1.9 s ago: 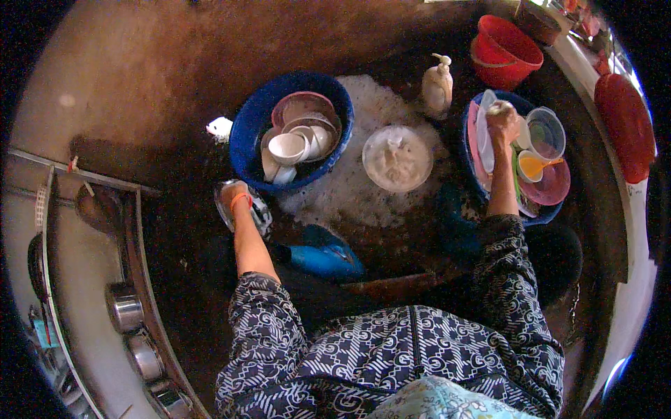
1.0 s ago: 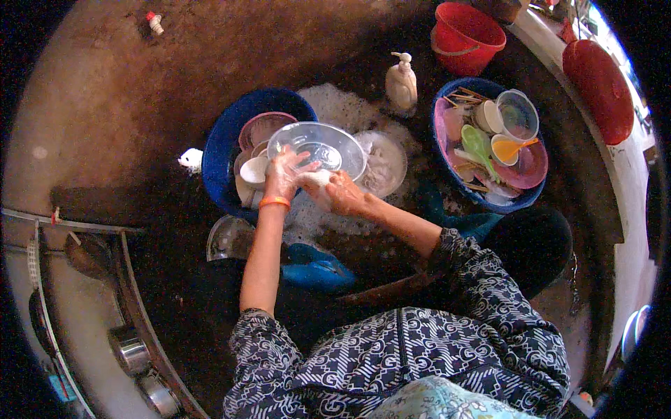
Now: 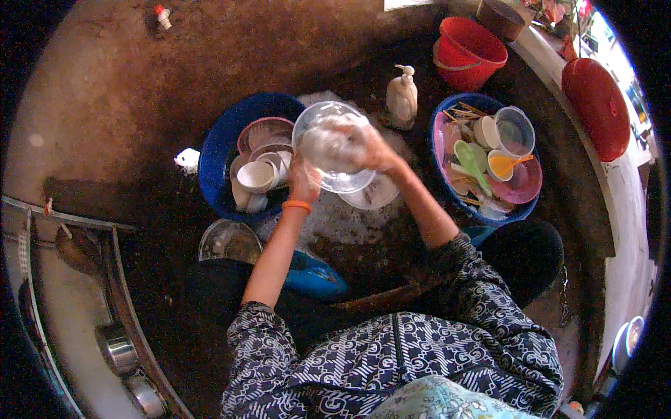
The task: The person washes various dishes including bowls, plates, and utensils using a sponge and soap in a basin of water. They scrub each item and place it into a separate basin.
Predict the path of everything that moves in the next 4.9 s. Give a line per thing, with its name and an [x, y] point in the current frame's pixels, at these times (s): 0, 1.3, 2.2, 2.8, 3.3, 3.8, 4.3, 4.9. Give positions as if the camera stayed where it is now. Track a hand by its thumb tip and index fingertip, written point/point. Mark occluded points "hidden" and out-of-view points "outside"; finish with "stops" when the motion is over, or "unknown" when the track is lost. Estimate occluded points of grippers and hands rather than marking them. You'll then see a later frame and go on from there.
clear plastic plate: [334, 147] [355, 161] [362, 165] [363, 163] [322, 127] [283, 150] [308, 143] [315, 137]
soapy white dishcloth: [333, 144] [323, 170] [352, 131] [347, 130] [382, 132] [337, 154] [376, 167] [345, 151]
left hand: [299, 147]/[304, 138] [308, 152]/[321, 143] [315, 155]/[328, 145] [314, 152]/[330, 143] [286, 136]/[284, 136] [244, 137]/[273, 129] [283, 143]/[287, 129] [298, 141]/[300, 127]
right hand: [333, 157]/[325, 130] [322, 180]/[321, 148] [344, 142]/[351, 118] [343, 139]/[349, 111] [368, 126]/[379, 113] [326, 166]/[334, 137] [361, 178]/[368, 152] [338, 164]/[333, 146]

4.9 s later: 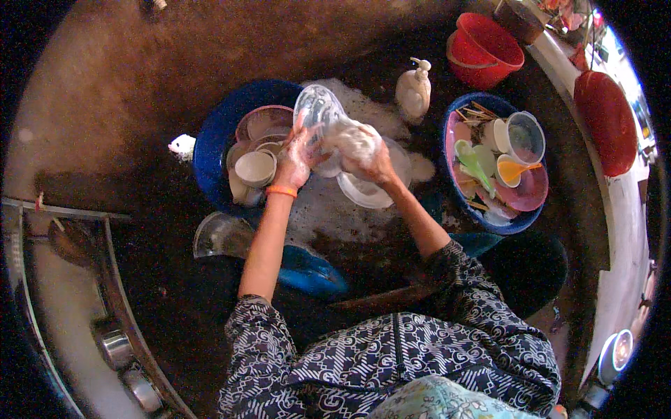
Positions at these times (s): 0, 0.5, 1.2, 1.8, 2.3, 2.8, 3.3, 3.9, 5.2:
clear plastic plate: [320, 128] [343, 130] [350, 116] [305, 124] [364, 139] [352, 139] [243, 114] [272, 146] [253, 139]
soapy white dishcloth: [350, 144] [385, 126] [399, 124] [338, 142] [355, 118] [339, 153] [377, 164] [374, 166] [329, 138]
pink plastic plate: [453, 138] [453, 138] [453, 138] [453, 138] [453, 138] [453, 138] [453, 138] [458, 128] [348, 148]
left hand: [303, 132]/[305, 117] [307, 129]/[319, 111] [305, 131]/[316, 107] [290, 119]/[311, 111] [319, 130]/[338, 121] [315, 134]/[329, 128] [216, 129]/[228, 119] [252, 132]/[257, 131] [314, 141]/[320, 132]
right hand: [343, 156]/[338, 138] [369, 123]/[374, 107] [389, 109]/[390, 102] [328, 155]/[329, 128] [348, 144]/[351, 118] [333, 171]/[331, 137] [374, 154]/[378, 143] [435, 133]/[440, 132] [336, 140]/[339, 114]

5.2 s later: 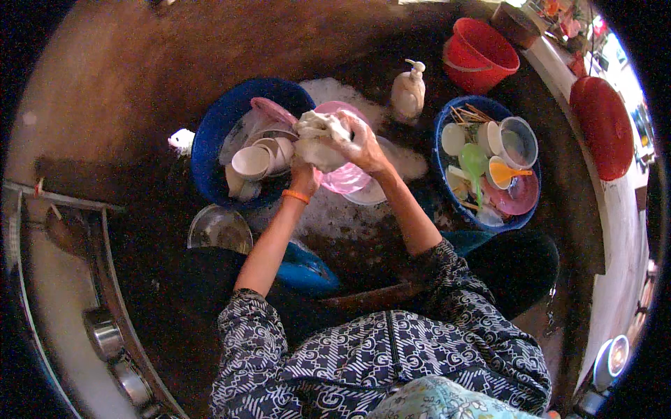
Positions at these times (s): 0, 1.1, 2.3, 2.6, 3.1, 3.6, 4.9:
soapy white dishcloth: [323, 139] [333, 158] [338, 163] [365, 115] [342, 127] [370, 141] [351, 161]
pink plastic plate: [342, 149] [341, 147] [335, 138] [347, 152] [347, 152] [330, 123] [317, 143]
left hand: [307, 142]/[313, 133] [311, 134]/[321, 127] [303, 129]/[314, 118] [311, 133]/[323, 121] [311, 130]/[325, 120] [285, 115]/[293, 99] [300, 130]/[309, 119]
right hand: [329, 141]/[333, 115] [331, 173]/[335, 150] [335, 169]/[341, 145] [349, 132]/[361, 110] [331, 146]/[340, 118] [365, 136]/[368, 129] [345, 159]/[349, 147]

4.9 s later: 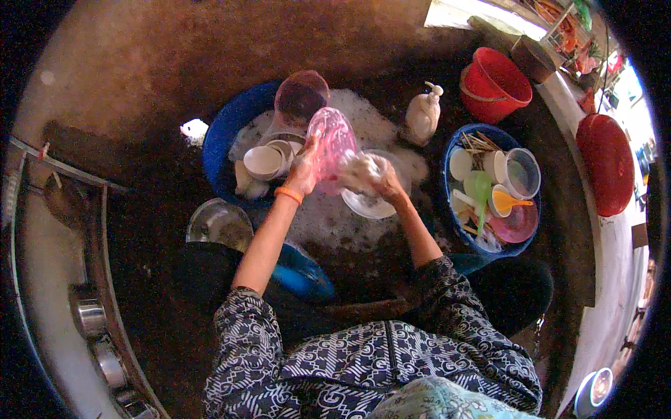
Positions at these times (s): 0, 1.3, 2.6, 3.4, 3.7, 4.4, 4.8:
soapy white dishcloth: [360, 173] [399, 149] [405, 129] [376, 164] [381, 185] [375, 192] [375, 192]
pink plastic plate: [331, 150] [353, 140] [378, 156] [338, 133] [283, 109] [236, 124] [236, 124]
left hand: [314, 136]/[324, 127] [318, 131]/[334, 118] [340, 136]/[352, 126] [301, 126]/[308, 122] [266, 120]/[282, 120] [298, 139]/[306, 144] [301, 141]/[312, 147]
right hand: [354, 171]/[358, 159] [392, 140]/[392, 129] [394, 138]/[408, 123] [376, 161]/[387, 149] [376, 189]/[386, 173] [440, 195]/[443, 192] [445, 198]/[447, 198]

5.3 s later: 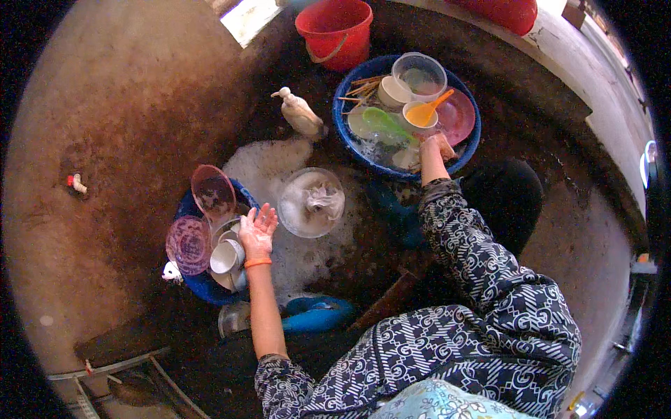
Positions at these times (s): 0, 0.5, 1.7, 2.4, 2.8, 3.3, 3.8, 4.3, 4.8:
soapy white dishcloth: [323, 199] [323, 199] [323, 199] [323, 199] [323, 199] [323, 199] [323, 199] [320, 199] [236, 191]
pink plastic plate: hidden [444, 102] [292, 165] [288, 169] [274, 184] [240, 187] [241, 200] [240, 202] [255, 180]
pink plastic plate: [451, 116] [442, 101] [259, 180] [248, 193] [238, 200] [269, 139] [395, 122] stops
left hand: [241, 215]/[254, 208] [244, 215]/[257, 208] [251, 199]/[252, 193] [258, 208]/[254, 186] [258, 205]/[250, 195] [232, 208]/[225, 200] [223, 219]/[221, 210] [226, 219]/[224, 210] [237, 211]/[239, 198]
right hand: [442, 128]/[443, 137] [433, 122]/[443, 124] [324, 125]/[320, 127] [321, 137]/[319, 140] [303, 156]/[304, 147] [340, 126]/[336, 124] [318, 172]/[318, 156] [310, 204]/[310, 191] [248, 200]/[232, 176]

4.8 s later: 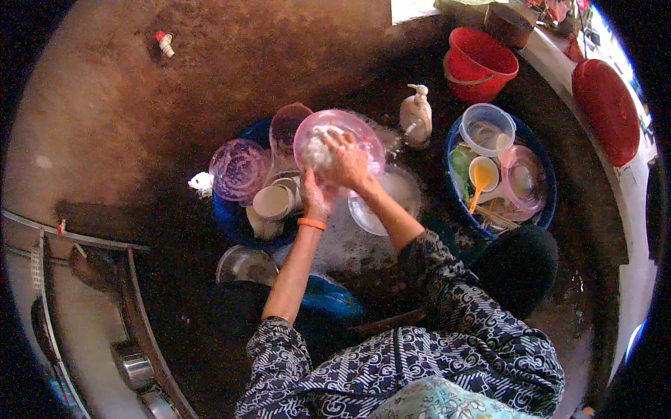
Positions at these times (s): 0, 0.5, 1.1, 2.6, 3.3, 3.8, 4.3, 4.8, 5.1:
soapy white dishcloth: [322, 150] [351, 157] [388, 180] [349, 147] [346, 161] [311, 196] [337, 204] [340, 192] [305, 182]
pink plastic plate: [340, 152] [346, 147] [318, 128] [376, 181] [362, 187] [367, 178] [350, 167] [344, 165] [368, 175]
left hand: [308, 167]/[314, 158] [320, 153]/[324, 145] [294, 143]/[291, 132] [335, 167]/[347, 158] [323, 170]/[336, 157] [324, 170]/[334, 163] [314, 161]/[326, 150] [305, 159]/[320, 145] [322, 167]/[337, 162]
right hand: [324, 164]/[324, 135] [341, 178]/[357, 153] [391, 193]/[394, 173] [359, 154]/[364, 125] [361, 166]/[374, 136] [339, 190]/[344, 159] [354, 198]/[366, 171] [355, 186]/[369, 163] [345, 173]/[345, 143]

